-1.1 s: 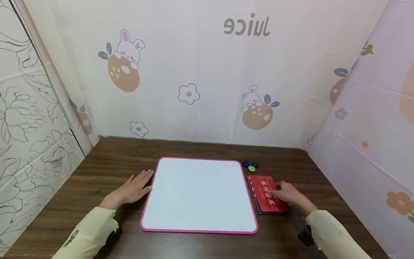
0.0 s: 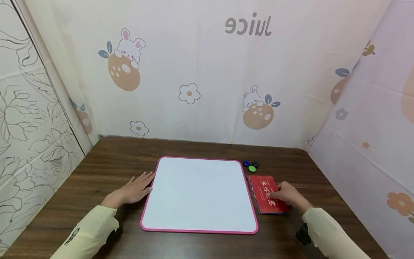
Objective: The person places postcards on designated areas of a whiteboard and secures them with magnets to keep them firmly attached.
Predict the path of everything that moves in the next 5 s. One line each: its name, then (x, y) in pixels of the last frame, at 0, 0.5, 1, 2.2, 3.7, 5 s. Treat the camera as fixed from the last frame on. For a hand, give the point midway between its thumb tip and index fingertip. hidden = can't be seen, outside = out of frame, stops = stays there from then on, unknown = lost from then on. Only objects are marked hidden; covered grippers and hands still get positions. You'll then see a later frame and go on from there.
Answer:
red postcard with large white calligraphy: (269, 194) (271, 193) (270, 193) (253, 190) (238, 192) (235, 194)
right hand: (280, 196) (285, 191) (286, 189) (268, 186) (255, 188) (251, 192)

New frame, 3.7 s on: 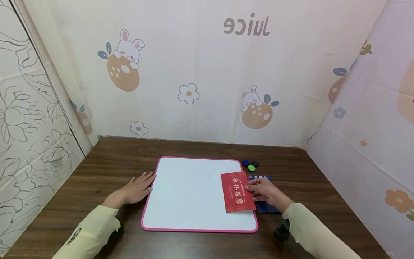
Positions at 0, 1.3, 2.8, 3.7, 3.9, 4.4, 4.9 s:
right hand: (254, 187) (250, 191) (258, 174) (266, 161) stops

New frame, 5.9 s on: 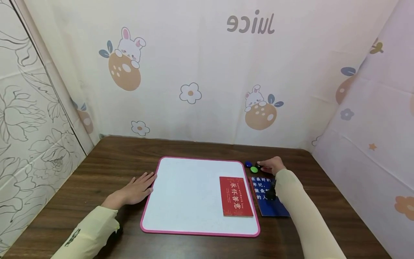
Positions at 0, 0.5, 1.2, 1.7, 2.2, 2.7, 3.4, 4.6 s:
black round magnet: (258, 166) (258, 166) (253, 168) (243, 170) (237, 171) (234, 175) stops
right hand: (269, 163) (267, 164) (260, 166) (251, 169) (245, 170) (241, 173) (239, 174) (239, 176)

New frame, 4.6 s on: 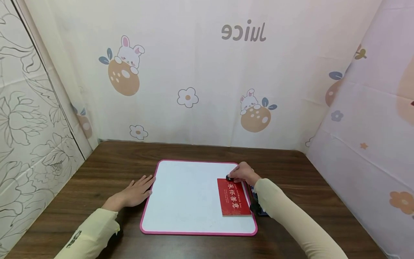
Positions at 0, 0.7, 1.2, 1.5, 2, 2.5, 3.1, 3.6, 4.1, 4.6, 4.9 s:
blue postcard with white text: (257, 197) (257, 197) (257, 197) (257, 197) (257, 197) (257, 197) (257, 197) (257, 197) (270, 201) stops
right hand: (236, 176) (235, 176) (239, 176) (243, 175) (254, 176) (262, 178) (273, 185) (279, 189) stops

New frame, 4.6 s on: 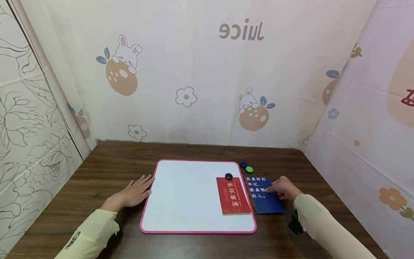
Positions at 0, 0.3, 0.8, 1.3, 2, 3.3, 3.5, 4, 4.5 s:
blue postcard with white text: (266, 195) (267, 195) (267, 193) (267, 192) (266, 187) (241, 184) (238, 185) (230, 186) (222, 187)
right hand: (278, 189) (279, 189) (278, 187) (281, 185) (279, 182) (253, 179) (249, 179) (242, 179) (235, 180)

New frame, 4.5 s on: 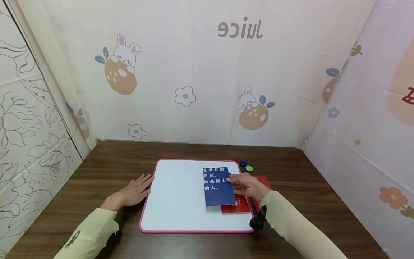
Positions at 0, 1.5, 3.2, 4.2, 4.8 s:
blue postcard with white text: (219, 186) (203, 189) (203, 193) stops
right hand: (234, 179) (220, 182) (219, 187) (220, 182) (228, 168)

